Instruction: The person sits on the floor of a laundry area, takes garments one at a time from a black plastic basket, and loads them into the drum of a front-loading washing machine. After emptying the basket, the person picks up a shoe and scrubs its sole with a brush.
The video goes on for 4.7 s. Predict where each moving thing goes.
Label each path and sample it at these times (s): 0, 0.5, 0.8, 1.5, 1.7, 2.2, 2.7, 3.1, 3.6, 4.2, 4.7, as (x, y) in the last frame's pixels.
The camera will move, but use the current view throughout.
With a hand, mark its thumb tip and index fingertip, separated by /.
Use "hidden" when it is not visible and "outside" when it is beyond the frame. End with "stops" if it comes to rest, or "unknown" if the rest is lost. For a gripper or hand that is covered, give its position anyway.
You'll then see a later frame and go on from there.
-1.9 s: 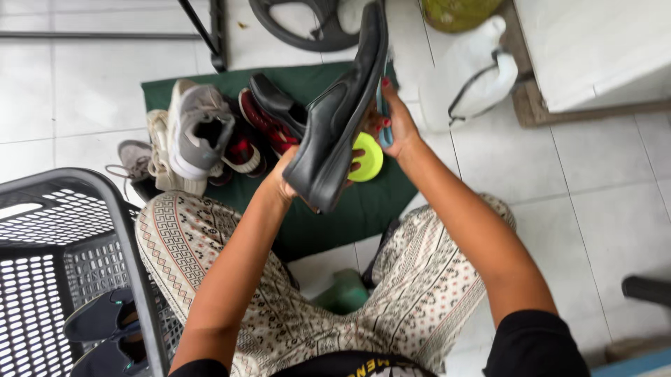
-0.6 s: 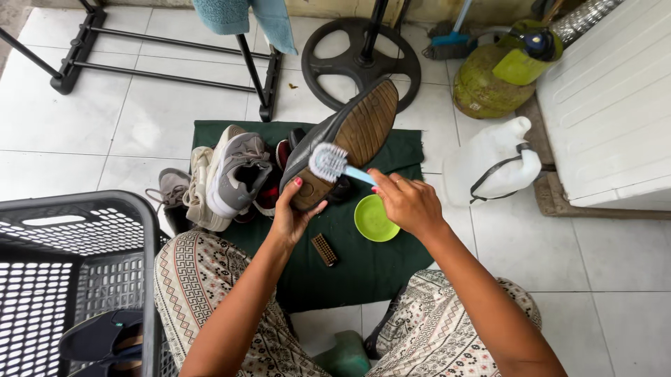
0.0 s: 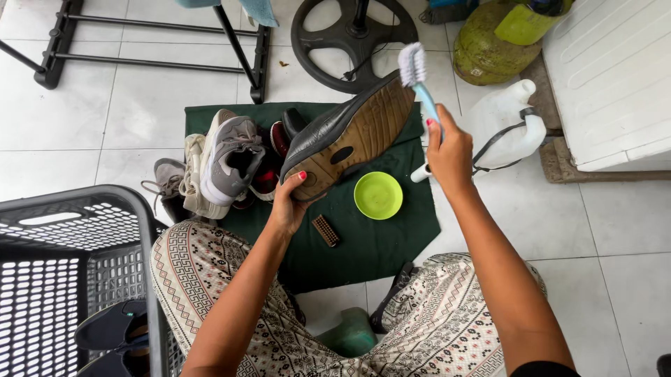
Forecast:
black leather shoe with brown sole: (349, 136) (339, 124) (330, 117) (327, 118) (327, 118) (352, 133) (351, 132) (343, 118) stops
blue-handled scrub brush with white bristles: (424, 94) (419, 102) (378, 124) (347, 166) (398, 115) (434, 105) (414, 115) (355, 155) (344, 157) (328, 199) (354, 176)
left hand: (297, 173)/(307, 162) (290, 171)/(302, 157) (289, 166)/(298, 153) (271, 161)/(296, 154) (273, 163)/(295, 152) (286, 169)/(304, 159) (291, 165)/(314, 154) (287, 157)/(315, 148) (293, 159)/(316, 147) (286, 154)/(320, 146) (277, 158)/(312, 149)
right hand: (421, 130)/(422, 112) (424, 137)/(425, 117) (398, 154)/(397, 134) (384, 172)/(382, 154) (406, 152)/(408, 132) (433, 135)/(438, 120) (418, 149)/(422, 132) (372, 185)/(369, 167) (363, 189)/(362, 170) (365, 202)/(360, 184) (386, 192)/(380, 174)

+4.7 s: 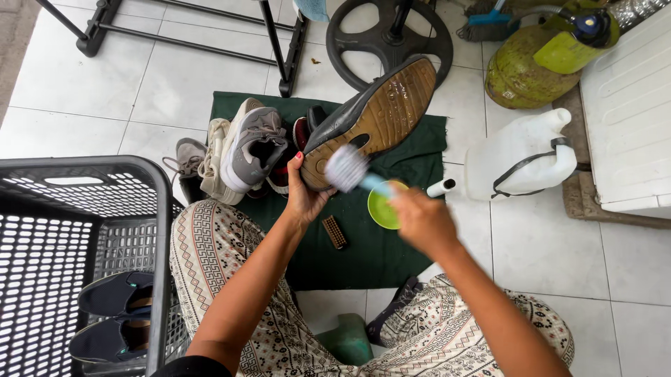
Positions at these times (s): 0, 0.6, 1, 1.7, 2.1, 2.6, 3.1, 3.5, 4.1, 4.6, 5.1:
black leather shoe with brown sole: (369, 120) (369, 138) (366, 97) (348, 116) (337, 143) (354, 139) (351, 129) (346, 149) (348, 145) (358, 148) (364, 148)
blue-handled scrub brush with white bristles: (370, 181) (457, 126) (414, 127) (385, 154) (414, 134) (403, 139) (374, 154) (417, 139) (404, 144) (424, 139) (434, 142)
left hand: (297, 152)/(332, 149) (299, 160)/(331, 156) (312, 104)/(342, 111) (285, 130)/(318, 132) (275, 147)/(304, 147) (293, 151)/(320, 150) (289, 149)/(314, 144) (290, 162)/(308, 152) (295, 161)/(307, 145) (304, 160)/(320, 149) (304, 156)/(333, 156)
right hand: (400, 201)/(397, 183) (454, 160)/(459, 149) (427, 150)/(430, 131) (417, 172)/(405, 146) (420, 161)/(418, 135) (422, 167)/(420, 137) (405, 175)/(398, 144) (419, 161)/(420, 134) (418, 168)/(419, 139) (431, 167)/(435, 135) (438, 173)/(441, 141)

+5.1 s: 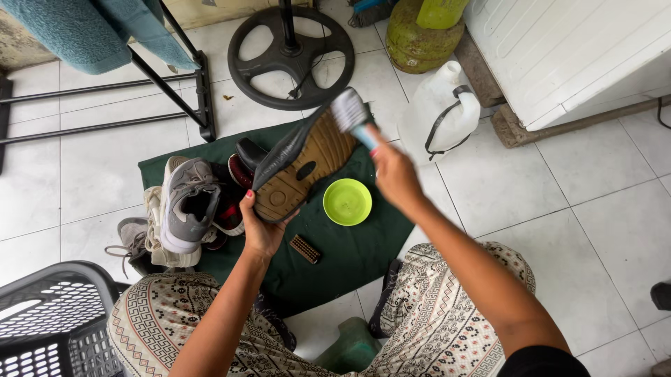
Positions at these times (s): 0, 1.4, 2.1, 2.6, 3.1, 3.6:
black leather shoe with brown sole: (304, 160) (314, 158) (316, 149) (298, 146) stops
blue-handled scrub brush with white bristles: (362, 132) (365, 139) (313, 196) (308, 210) (315, 195) (335, 174)
left hand: (248, 191)/(279, 179) (265, 186)/(290, 177) (270, 182)/(288, 175) (256, 181)/(284, 173) stops
right hand: (378, 158)/(368, 128) (377, 159)/(366, 133) (336, 206)/(317, 184) (340, 217)/(315, 195) (342, 208)/(323, 188) (354, 190)/(337, 169)

